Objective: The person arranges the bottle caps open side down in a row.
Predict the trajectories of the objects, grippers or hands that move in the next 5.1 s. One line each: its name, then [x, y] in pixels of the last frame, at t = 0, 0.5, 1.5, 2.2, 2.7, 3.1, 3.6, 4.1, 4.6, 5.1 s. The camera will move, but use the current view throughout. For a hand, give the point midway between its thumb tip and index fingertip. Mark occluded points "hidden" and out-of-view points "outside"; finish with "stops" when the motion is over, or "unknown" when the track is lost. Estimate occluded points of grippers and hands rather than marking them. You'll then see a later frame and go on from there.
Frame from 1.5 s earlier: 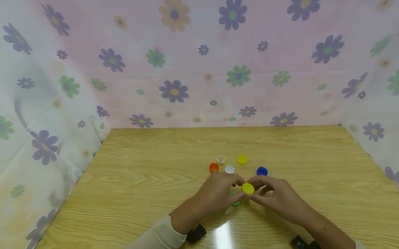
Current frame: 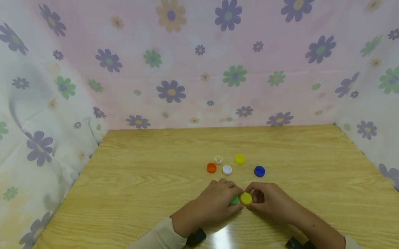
orange bottle cap: [211, 167] [211, 167] [211, 167] [211, 168] [211, 168] [210, 171] [211, 163] [215, 157] [218, 154] [218, 155]
left hand: [248, 201] [248, 202] [227, 170] [216, 168] [216, 170] [215, 172] [217, 164] [221, 159] stops
right hand: [250, 202] [249, 203] [241, 180] [220, 170] [218, 175] [217, 176] [220, 164] [222, 158] [224, 154] [223, 154]

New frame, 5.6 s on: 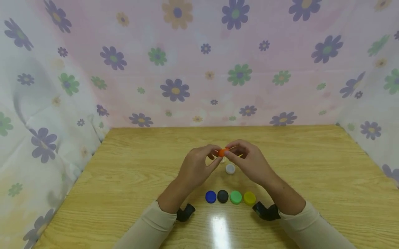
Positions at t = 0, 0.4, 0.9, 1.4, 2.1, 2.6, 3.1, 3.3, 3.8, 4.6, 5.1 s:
orange bottle cap: [224, 152] [225, 151] [230, 156] [237, 164] [238, 167] [238, 169] [238, 172] [238, 172] [238, 174] [244, 182] [258, 186]
left hand: [226, 156] [228, 153] [234, 160] [241, 167] [243, 171] [242, 172] [242, 175] [242, 175] [242, 177] [248, 183] [261, 188]
right hand: [228, 152] [230, 151] [235, 156] [241, 164] [242, 169] [241, 170] [240, 174] [240, 174] [240, 177] [247, 184] [260, 189]

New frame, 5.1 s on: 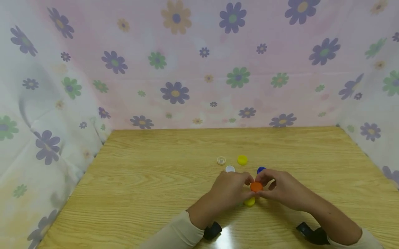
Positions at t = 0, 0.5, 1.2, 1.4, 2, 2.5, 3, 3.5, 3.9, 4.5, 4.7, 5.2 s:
orange bottle cap: [256, 187] [262, 195] [261, 199] stops
left hand: [260, 189] [265, 199] [263, 203] [263, 202] [264, 202] [265, 198] [270, 173] [271, 170] [266, 176] [265, 177] [265, 176] [266, 167]
right hand: [259, 190] [264, 197] [264, 203] [264, 202] [264, 203] [267, 196] [269, 167] [269, 168] [268, 174] [267, 177] [267, 177] [268, 171]

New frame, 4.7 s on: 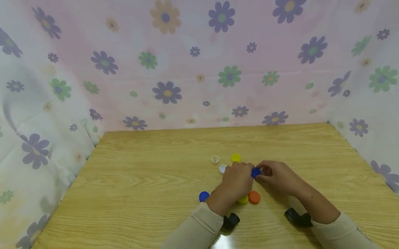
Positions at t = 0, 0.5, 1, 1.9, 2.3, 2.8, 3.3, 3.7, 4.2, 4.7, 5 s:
blue bottle cap: [256, 172] [255, 166] [257, 160] [260, 163] [260, 162] [260, 161] [260, 162] [260, 163] [259, 163] stops
left hand: [258, 174] [259, 165] [261, 158] [263, 163] [263, 163] [264, 163] [264, 164] [264, 165] stops
right hand: [260, 175] [261, 169] [262, 162] [265, 160] [264, 162] [264, 161] [264, 162] [263, 162] [262, 163] stops

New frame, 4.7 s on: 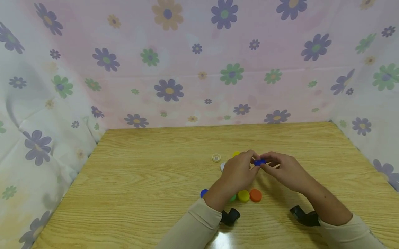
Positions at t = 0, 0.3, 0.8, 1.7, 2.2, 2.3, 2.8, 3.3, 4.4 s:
blue bottle cap: [260, 163] [259, 164] [258, 166] [257, 167] [256, 169] [256, 169] [260, 176] [260, 180] [269, 191]
left hand: [264, 165] [264, 166] [262, 167] [260, 171] [259, 172] [259, 173] [262, 180] [263, 182] [266, 182]
right hand: [263, 162] [262, 164] [262, 167] [261, 168] [259, 170] [259, 171] [262, 179] [264, 183] [272, 195]

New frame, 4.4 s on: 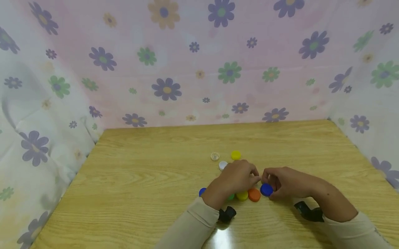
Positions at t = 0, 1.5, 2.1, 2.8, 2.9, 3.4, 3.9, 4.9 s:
white bottle cap: [223, 165] [223, 165] [220, 170] [220, 165] [220, 163] [223, 153] stops
left hand: [264, 181] [223, 168] [223, 172] [225, 168] [225, 166] [227, 155] stops
right hand: [270, 193] [230, 173] [226, 176] [226, 168] [227, 164] [229, 151] [230, 151] [227, 156]

